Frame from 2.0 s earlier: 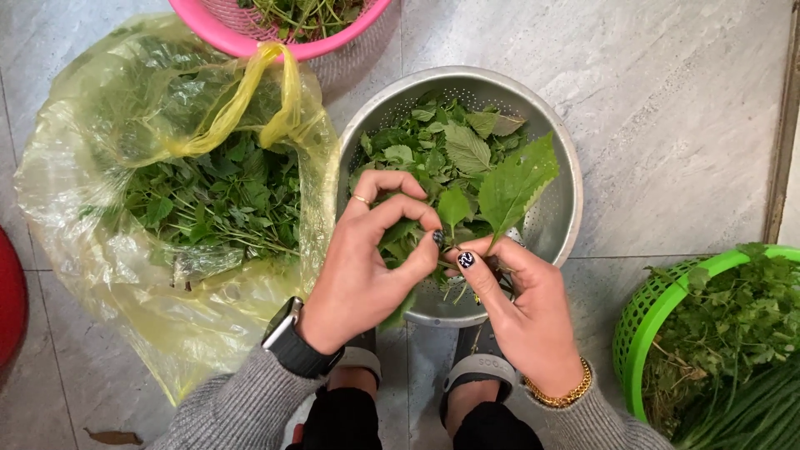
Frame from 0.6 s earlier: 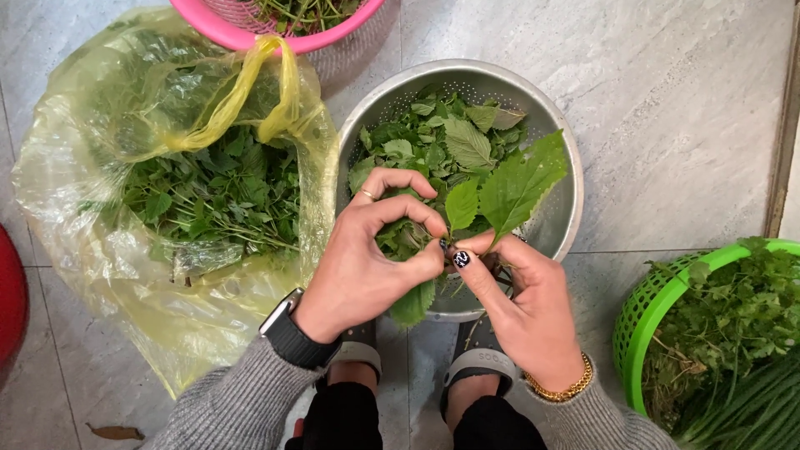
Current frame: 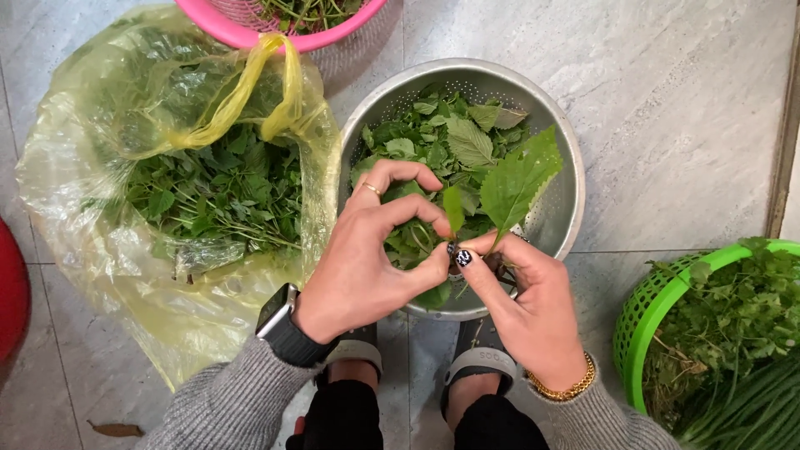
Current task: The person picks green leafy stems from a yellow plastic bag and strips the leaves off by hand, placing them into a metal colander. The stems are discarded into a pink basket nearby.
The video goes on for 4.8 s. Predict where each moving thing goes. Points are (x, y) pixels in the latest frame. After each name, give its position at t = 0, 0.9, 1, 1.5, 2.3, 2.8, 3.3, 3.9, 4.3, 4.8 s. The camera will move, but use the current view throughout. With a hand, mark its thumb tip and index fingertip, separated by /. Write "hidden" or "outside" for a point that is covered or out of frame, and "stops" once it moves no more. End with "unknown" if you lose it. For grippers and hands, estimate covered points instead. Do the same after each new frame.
leafy green herb stem: (475, 238) (475, 239) (469, 244) (477, 231) (474, 235) (475, 236) (466, 242) (468, 241) (459, 258) (457, 253)
left hand: (447, 250)/(442, 241) (435, 240)/(440, 228) (429, 232)/(432, 222) (443, 245)/(449, 228) (433, 233)/(438, 225) (437, 241)/(446, 219) (447, 231)/(455, 222) (435, 217)/(441, 207) (468, 250)/(485, 226) (451, 209)/(456, 178)
right hand: (464, 260)/(455, 253) (460, 258)/(453, 255) (461, 259)/(454, 258) (472, 249)/(458, 245) (470, 248)/(456, 252) (471, 248)/(457, 254) (464, 255)/(451, 267) (464, 254)/(451, 264) (451, 273)/(440, 272) (458, 259)/(450, 263)

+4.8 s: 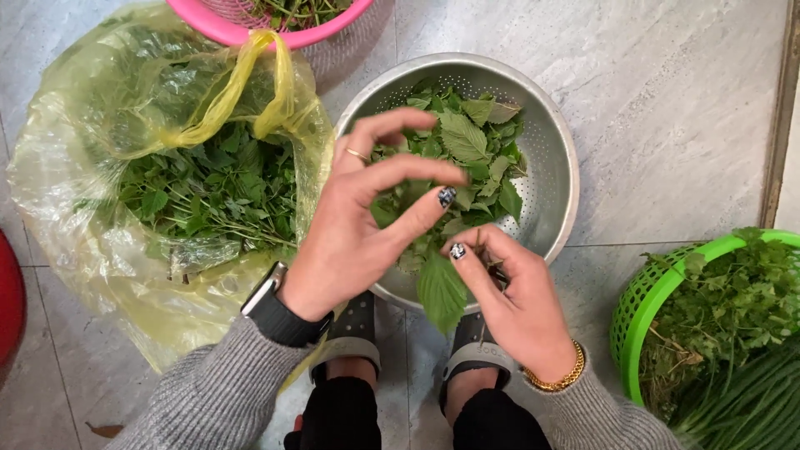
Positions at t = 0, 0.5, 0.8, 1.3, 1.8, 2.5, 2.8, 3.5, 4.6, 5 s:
leafy green herb stem: (452, 247) (463, 216) (452, 215) (468, 223) (465, 224) (472, 225) (473, 224) (465, 258) (482, 221) (482, 226)
left hand: (445, 203)/(450, 171) (396, 205)/(398, 179) (418, 219)/(424, 172) (441, 241)/(443, 193) (434, 235)/(433, 188) (429, 237)/(432, 226) (416, 222)/(421, 207) (433, 256)/(435, 242) (457, 257)/(450, 232) (445, 255)/(457, 226)
right hand: (454, 253)/(446, 258) (471, 246)/(456, 236) (463, 261)/(458, 237) (469, 263)/(471, 249) (466, 264)/(467, 248) (478, 251)/(478, 243) (470, 257)/(472, 247) (446, 274)/(451, 272) (533, 205)/(472, 181) (507, 224)/(476, 191)

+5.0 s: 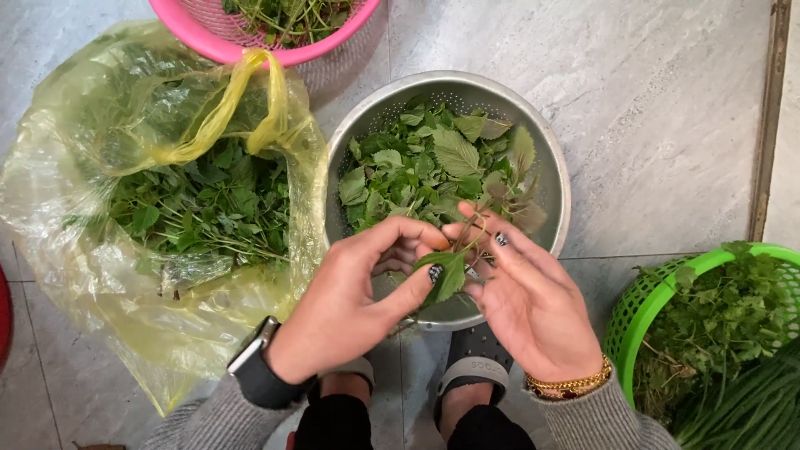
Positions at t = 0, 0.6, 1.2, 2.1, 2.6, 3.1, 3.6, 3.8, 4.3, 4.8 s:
leafy green herb stem: (472, 245) (492, 270) (490, 267) (477, 268) (469, 278) (470, 274) (465, 274) (463, 274) (463, 278) (465, 284)
left hand: (435, 275)/(446, 245) (428, 282)/(452, 279) (437, 275)/(441, 260) (404, 225)/(413, 212) (445, 260)/(441, 231) (437, 263)/(440, 238) (437, 263)/(436, 251) (434, 267)/(435, 255) (430, 264)/(437, 254) (432, 248)/(448, 228)
right hand: (497, 243)/(466, 209) (477, 267)/(473, 244) (482, 254)/(481, 241) (469, 262)/(476, 249) (460, 267)/(463, 264) (461, 268)/(459, 251) (455, 270)/(453, 256) (454, 272)/(452, 256) (450, 275)/(446, 262) (452, 275)/(446, 261)

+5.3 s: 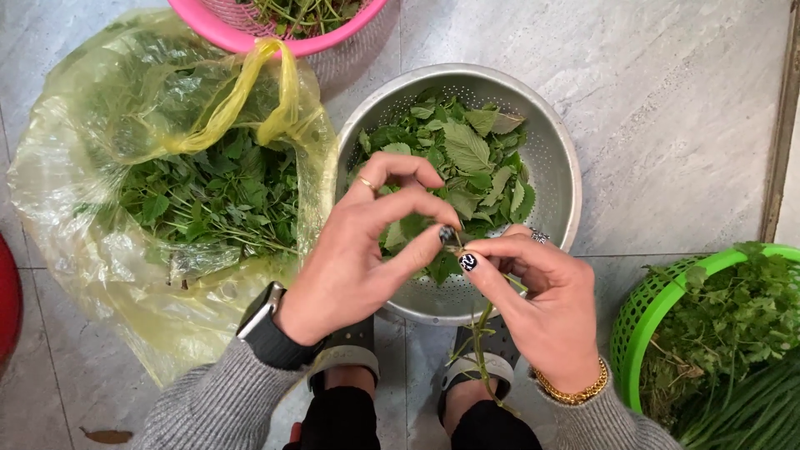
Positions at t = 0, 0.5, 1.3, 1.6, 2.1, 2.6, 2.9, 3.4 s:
left hand: (440, 233)/(450, 224) (445, 265)/(448, 244) (445, 272)/(443, 254) (440, 267)/(441, 258) (433, 265)/(438, 247) (443, 249)/(451, 242) (429, 228)/(437, 217) (439, 254)/(443, 245)
right hand: (467, 263)/(462, 248) (470, 264)/(465, 252) (461, 275)/(455, 264) (459, 278)/(450, 273) (464, 271)/(456, 264) (467, 265)/(459, 252) (476, 259)/(469, 250) (480, 253)/(472, 242)

